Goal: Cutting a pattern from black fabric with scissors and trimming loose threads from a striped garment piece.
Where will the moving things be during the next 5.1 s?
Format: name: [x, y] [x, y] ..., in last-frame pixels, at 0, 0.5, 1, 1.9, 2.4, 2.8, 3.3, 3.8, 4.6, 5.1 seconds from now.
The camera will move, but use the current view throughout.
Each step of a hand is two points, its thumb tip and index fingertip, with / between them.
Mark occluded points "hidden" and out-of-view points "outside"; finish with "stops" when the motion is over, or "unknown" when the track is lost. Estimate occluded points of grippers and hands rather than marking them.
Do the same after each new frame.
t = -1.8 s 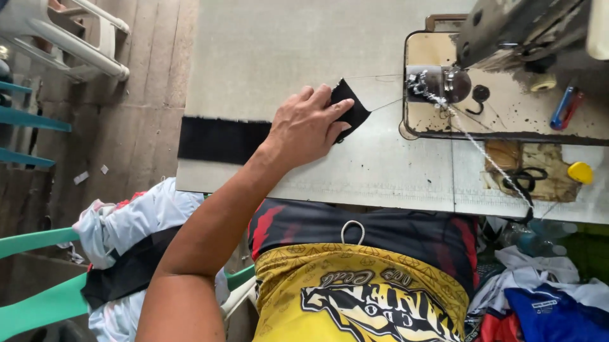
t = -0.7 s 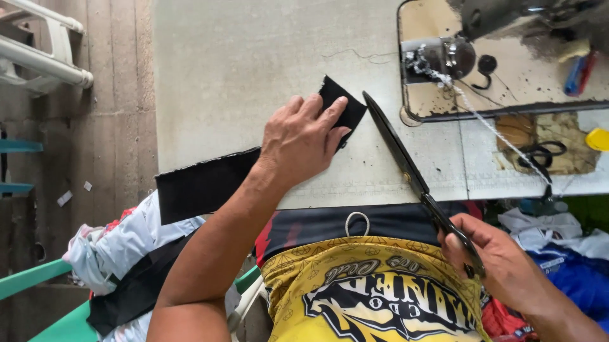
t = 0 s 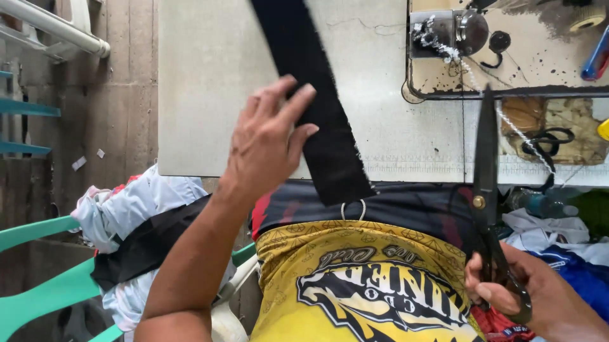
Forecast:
black fabric strip: [312, 85] [341, 98] [342, 97] [343, 95] [343, 95] [343, 95] [343, 95] [348, 101] [351, 107] [350, 109]
large black tailor's scissors: [485, 209] [443, 230] [432, 226] [467, 262] [450, 247] [442, 251] [439, 253] [430, 243] [419, 222] [422, 221]
left hand: [318, 122]/[319, 93] [352, 88]/[345, 59] unknown
right hand: [478, 275]/[471, 267] [465, 286]/[447, 283] [454, 280]/[443, 283] [497, 323]/[479, 313] [469, 319]/[461, 301] [453, 316]/[457, 298] [452, 323]/[453, 312] [436, 308]/[444, 294] [419, 285]/[426, 279] [423, 284]/[424, 281]

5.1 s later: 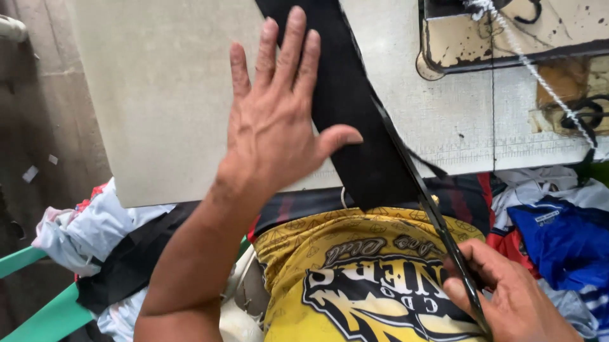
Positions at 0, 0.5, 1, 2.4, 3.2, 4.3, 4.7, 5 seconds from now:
black fabric strip: [344, 103] [345, 116] [348, 119] [337, 100] [341, 110] [350, 117] [341, 112] [340, 120]
large black tailor's scissors: [431, 211] [426, 210] [425, 211] [422, 195] stops
left hand: [365, 137]/[315, 37] [378, 170]/[325, 71] [382, 176]/[325, 80] [371, 173]/[323, 82] [380, 196]/[334, 106] [387, 223]/[348, 135] [349, 131]/[309, 31] [361, 157]/[320, 59]
right hand: [441, 281]/[440, 276] [435, 277]/[441, 275] [430, 281]/[437, 278] [435, 270]/[439, 262] [432, 263]/[434, 260] [427, 257]/[423, 259] [430, 263]/[432, 263] [431, 265]/[430, 262]

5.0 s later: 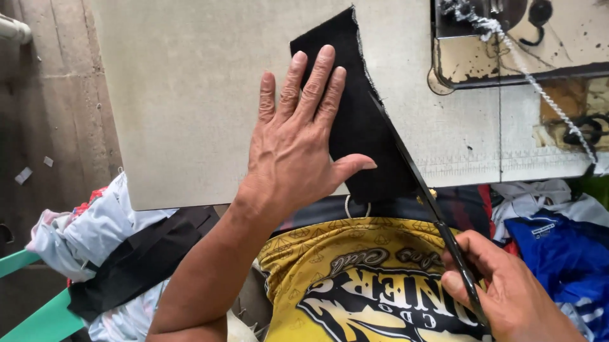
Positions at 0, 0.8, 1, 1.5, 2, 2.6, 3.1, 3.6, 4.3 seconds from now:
black fabric strip: [360, 128] [368, 146] [367, 146] [375, 156] [377, 160] [376, 162] [378, 164] [317, 158] [106, 303]
large black tailor's scissors: [430, 201] [429, 206] [427, 207] [426, 205] [426, 204] [424, 197] [425, 194] [479, 204] [448, 167]
left hand: [376, 165]/[342, 69] [394, 194]/[352, 103] [393, 196]/[354, 107] [401, 212]/[366, 134] [401, 220]/[374, 146] [397, 223]/[376, 153] [389, 224]/[374, 154] [311, 138]/[290, 108] outside
right hand: [442, 274]/[440, 270] [436, 273]/[437, 273] [436, 278]/[441, 282] [433, 274]/[429, 266] [434, 275]/[437, 273] [433, 268]/[437, 273] [434, 264]/[439, 270] [501, 264]/[482, 269] [484, 224]/[472, 222]

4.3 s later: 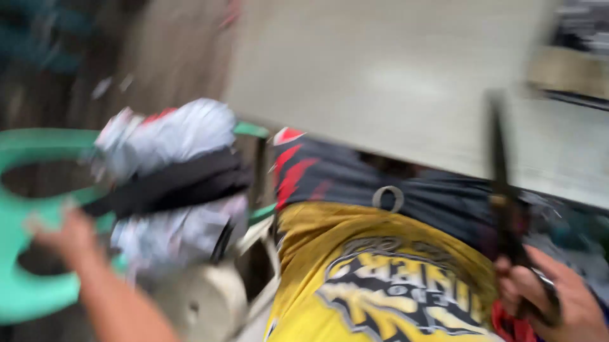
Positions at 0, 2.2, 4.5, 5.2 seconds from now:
black garment piece with white stripes: hidden hidden [451, 61] [426, 48]

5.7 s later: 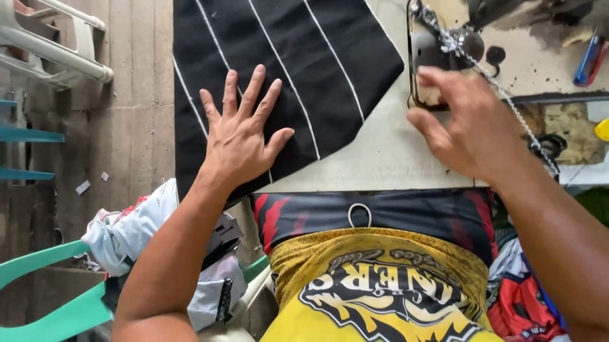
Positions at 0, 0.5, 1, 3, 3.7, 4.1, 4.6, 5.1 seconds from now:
black garment piece with white stripes: [276, 76] [277, 93] [290, 96] [289, 88] [277, 92] [274, 92] [281, 84] [288, 71]
red and blue thread snips: [591, 61] [591, 61] hidden hidden hidden [499, 114] outside outside
yellow tailor's chalk: [603, 129] [603, 129] [603, 129] [603, 129] [603, 129] [603, 129] [603, 129] outside
left hand: [293, 131]/[280, 82] [292, 150]/[278, 101] [292, 147]/[278, 102] [414, 120]/[410, 122] [396, 108]/[404, 112] [423, 136]/[411, 126] [396, 113]/[403, 116] [402, 99]/[400, 106]
right hand: [410, 120]/[418, 76] [394, 106]/[392, 70] [415, 122]/[407, 118] unknown

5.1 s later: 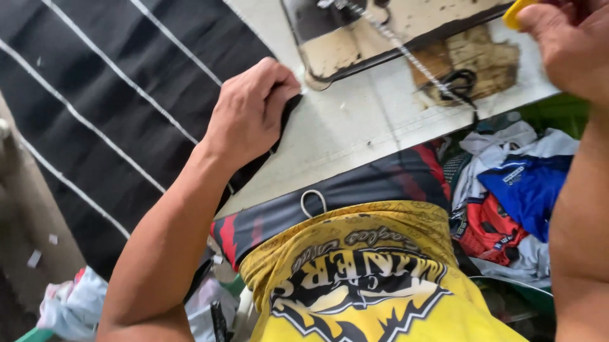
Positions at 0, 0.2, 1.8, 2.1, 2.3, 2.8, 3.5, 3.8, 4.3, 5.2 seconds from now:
black garment piece with white stripes: [128, 95] [125, 74] [115, 88] [112, 81] [110, 80] [127, 91] [138, 99] [132, 108] [134, 116] [149, 139]
red and blue thread snips: [580, 36] outside outside [453, 51] [418, 103] [362, 86] [322, 92] [320, 92] [325, 91] [384, 121]
yellow tailor's chalk: [518, 13] [577, 15] outside outside outside outside hidden hidden hidden hidden
left hand: [287, 81]/[289, 89] [290, 90]/[296, 91] [293, 93]/[285, 75] [285, 87]/[282, 67] [286, 91]/[281, 74] [283, 83]/[276, 64] [284, 79]/[271, 67] [285, 82]/[271, 66] [288, 84]/[273, 72] [271, 131]/[270, 99]
right hand: [521, 3]/[534, 3] [561, 26]/[579, 15] outside [443, 43]/[444, 34] [395, 123]/[390, 97] [344, 104]/[336, 72] [315, 104]/[312, 85] [315, 101]/[312, 86] [314, 99]/[313, 87] [373, 134]/[371, 103]

